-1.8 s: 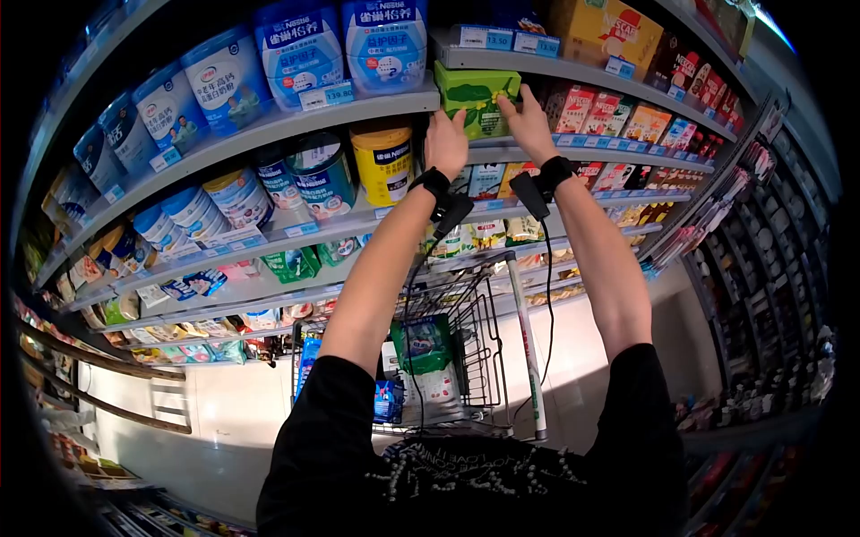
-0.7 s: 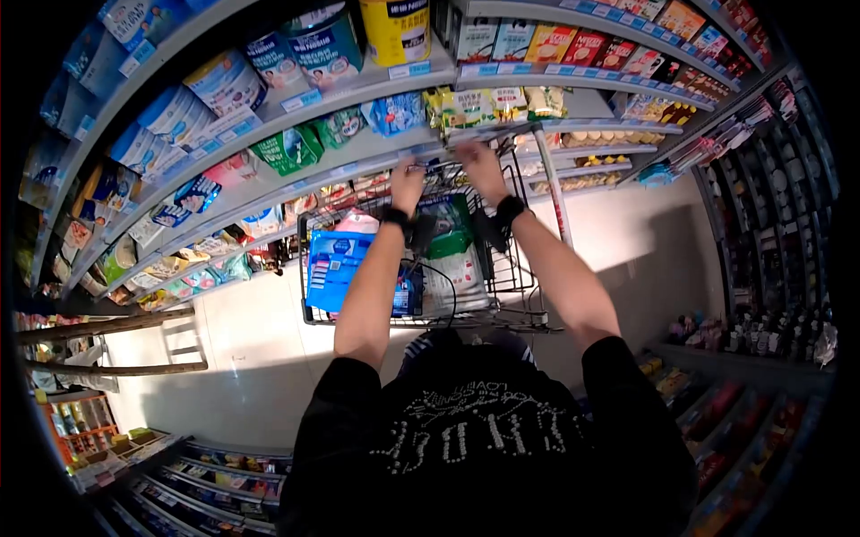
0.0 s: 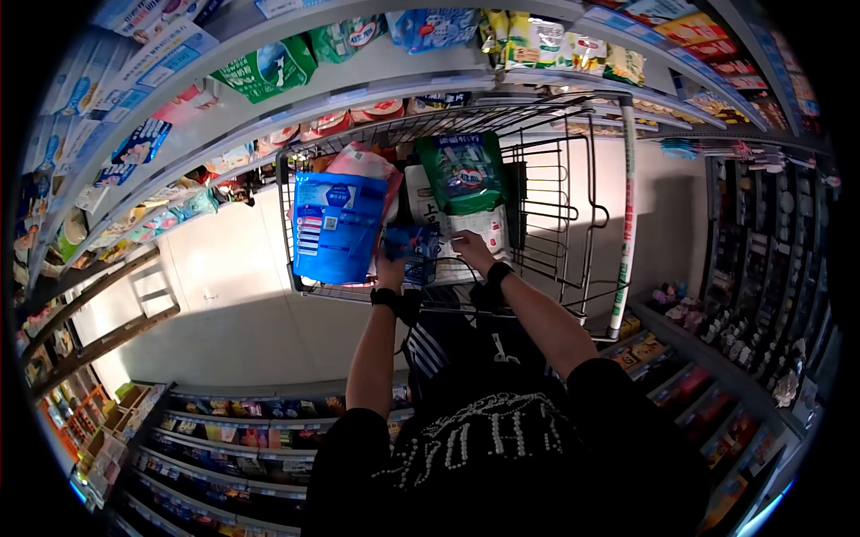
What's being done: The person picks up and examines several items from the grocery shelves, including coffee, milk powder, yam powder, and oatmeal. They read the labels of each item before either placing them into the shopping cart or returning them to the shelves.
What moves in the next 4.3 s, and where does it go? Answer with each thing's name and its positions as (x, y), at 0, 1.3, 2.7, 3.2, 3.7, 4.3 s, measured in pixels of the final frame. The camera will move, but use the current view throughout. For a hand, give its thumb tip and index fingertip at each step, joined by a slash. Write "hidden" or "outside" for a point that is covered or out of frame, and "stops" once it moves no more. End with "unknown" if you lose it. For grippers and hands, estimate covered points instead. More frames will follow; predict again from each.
blue coffee box: (410, 247) (714, 344) (789, 363) (790, 357) (827, 321) hidden
left hand: (403, 252)/(391, 238) (577, 200)/(563, 175) (757, 255)/(743, 226) (757, 246)/(737, 212) (807, 233)/(790, 166) unknown
right hand: (453, 240)/(452, 235) (671, 199)/(662, 160) (797, 254)/(785, 204) (795, 245)/(780, 196) (806, 210)/(801, 153) unknown

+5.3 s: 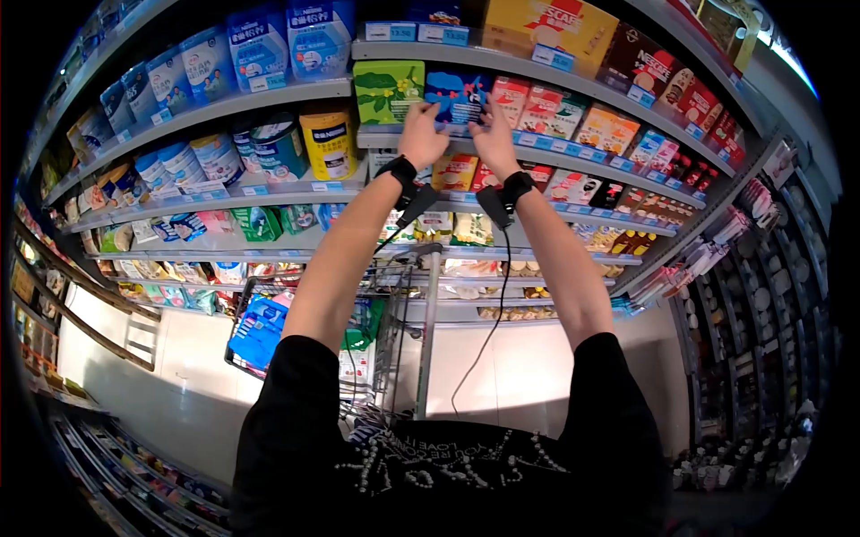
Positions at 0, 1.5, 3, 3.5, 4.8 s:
blue Nestle milk powder pouch: (259, 332) (259, 332) (255, 314) (245, 310) (227, 281)
left hand: (443, 126)/(438, 100) (221, 379)/(227, 375) (232, 313)/(240, 312) (240, 306)/(244, 310) (195, 263)/(199, 268)
right hand: (473, 121)/(489, 95) (351, 398)/(363, 383) (250, 318)/(251, 318) (212, 318)/(213, 311) (217, 307)/(218, 304)

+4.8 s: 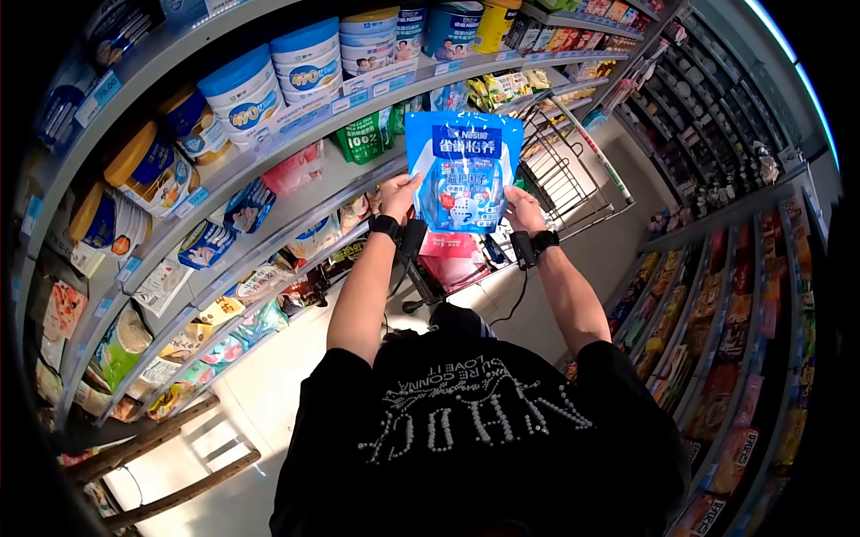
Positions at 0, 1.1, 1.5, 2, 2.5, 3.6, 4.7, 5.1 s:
blue Nestle milk powder pouch: (462, 172) (449, 167) (453, 166) (456, 162) (465, 165) (465, 103) stops
left hand: (420, 171)/(420, 179) (404, 171)/(401, 172) (408, 170)/(404, 171) (413, 166)/(410, 167) (428, 169)/(429, 174) (453, 104)/(451, 106) (494, 202)/(493, 202) (489, 208)/(486, 209)
right hand: (507, 187)/(501, 185) (496, 177)/(490, 175) (498, 175)/(493, 173) (501, 170)/(496, 168) (505, 173)/(502, 173) (488, 95)/(488, 97) (536, 168)/(535, 171) (526, 187)/(525, 187)

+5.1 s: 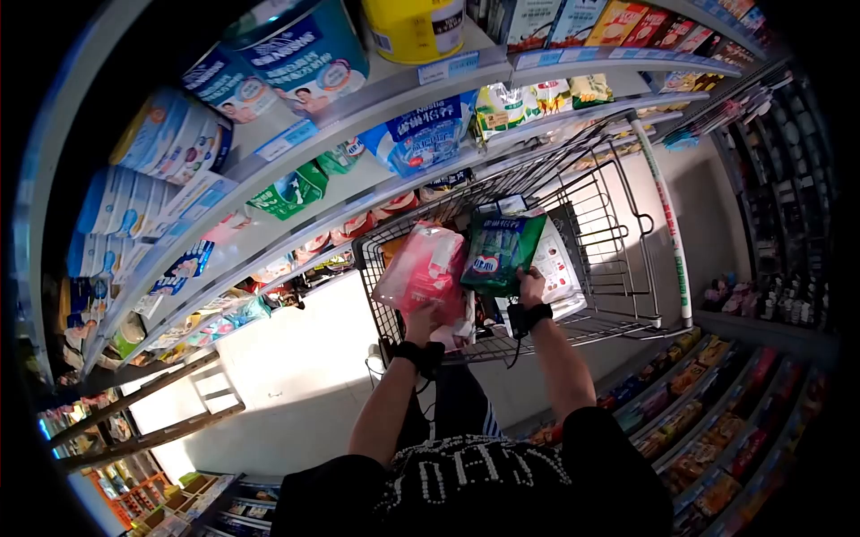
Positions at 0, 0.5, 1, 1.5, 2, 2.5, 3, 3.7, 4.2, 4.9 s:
green Nestle milk powder pouch: (501, 251) (434, 303) (395, 380) (387, 396) (372, 389) (314, 384) (308, 384) (325, 372) (341, 297) (344, 177)
left hand: (434, 302)/(435, 298) (384, 321)/(391, 316) (357, 379)/(366, 378) (345, 387)/(356, 384) (332, 381)/(340, 381) (285, 383)/(288, 375) (280, 386)/(283, 377) (300, 371)/(305, 369) (310, 311)/(309, 310) (311, 201)/(314, 201)
right hand: (519, 265)/(518, 263) (466, 340)/(468, 339) (432, 412)/(432, 407) (427, 432)/(424, 430) (417, 420)/(415, 417) (356, 404)/(354, 404) (355, 398)/(355, 403) (369, 388)/(368, 390) (384, 295)/(383, 296) (388, 172)/(395, 153)

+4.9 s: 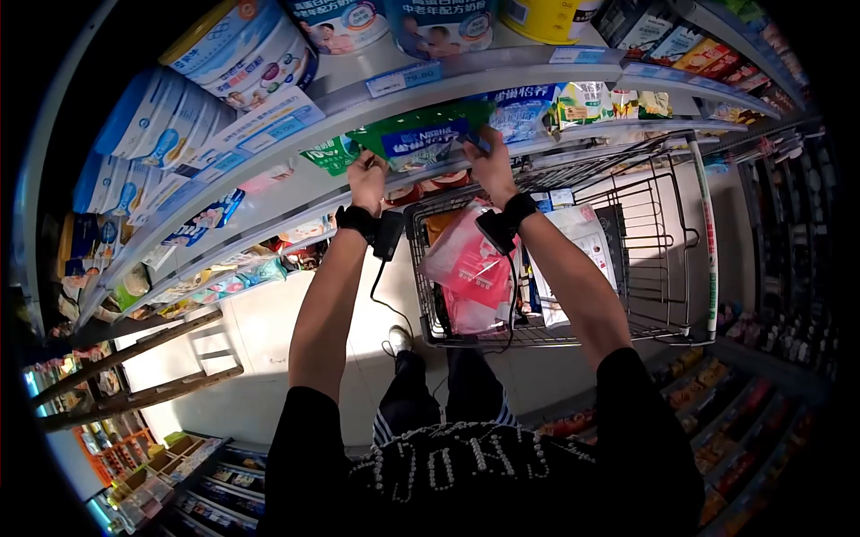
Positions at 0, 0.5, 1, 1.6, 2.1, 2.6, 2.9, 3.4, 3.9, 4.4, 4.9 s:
pink milk powder pouch: (470, 259) (470, 259) (478, 250) (475, 250) (493, 247) (375, 363) (346, 404) (378, 409) (336, 406) (301, 399) (301, 391)
left hand: (378, 158)/(382, 158) (384, 182)/(377, 171) (447, 266)/(438, 259) (436, 290)/(437, 285) (403, 325)/(405, 318) (342, 334)/(347, 320) (335, 357)/(353, 352) (353, 377)/(349, 376) (310, 385)/(311, 388) (285, 379)/(287, 379) (286, 369)/(287, 368)
right hand: (472, 142)/(481, 125) (512, 273)/(509, 270) (512, 270)/(520, 259) (506, 271)/(504, 265) (530, 244)/(532, 244) (436, 340)/(432, 338) (402, 419)/(397, 418) (424, 420)/(419, 418) (390, 414)/(389, 407) (361, 401)/(357, 394) (357, 397)/(355, 390)

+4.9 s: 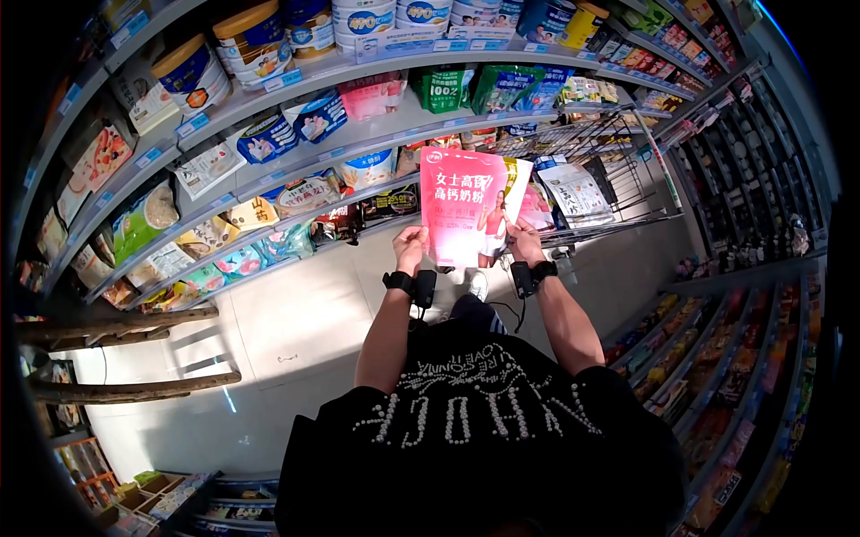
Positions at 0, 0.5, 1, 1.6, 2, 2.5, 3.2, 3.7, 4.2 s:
pink milk powder pouch: (472, 208) (465, 207) (463, 206) (463, 208) (461, 210) (454, 205) (397, 141) (387, 110) (386, 107)
left hand: (424, 224)/(425, 225) (420, 225)/(420, 227) (417, 225)/(418, 227) (417, 227)/(418, 228) (416, 230)/(416, 231) (410, 227)/(409, 228) (353, 159)/(355, 161) (355, 116)/(354, 114) (377, 112)/(368, 101)
right hand: (508, 221)/(505, 215) (502, 218)/(498, 211) (499, 218)/(494, 211) (498, 219)/(494, 212) (496, 221)/(491, 214) (490, 213)/(485, 207) (425, 136)/(422, 137) (416, 90)/(413, 91) (422, 111)/(425, 96)

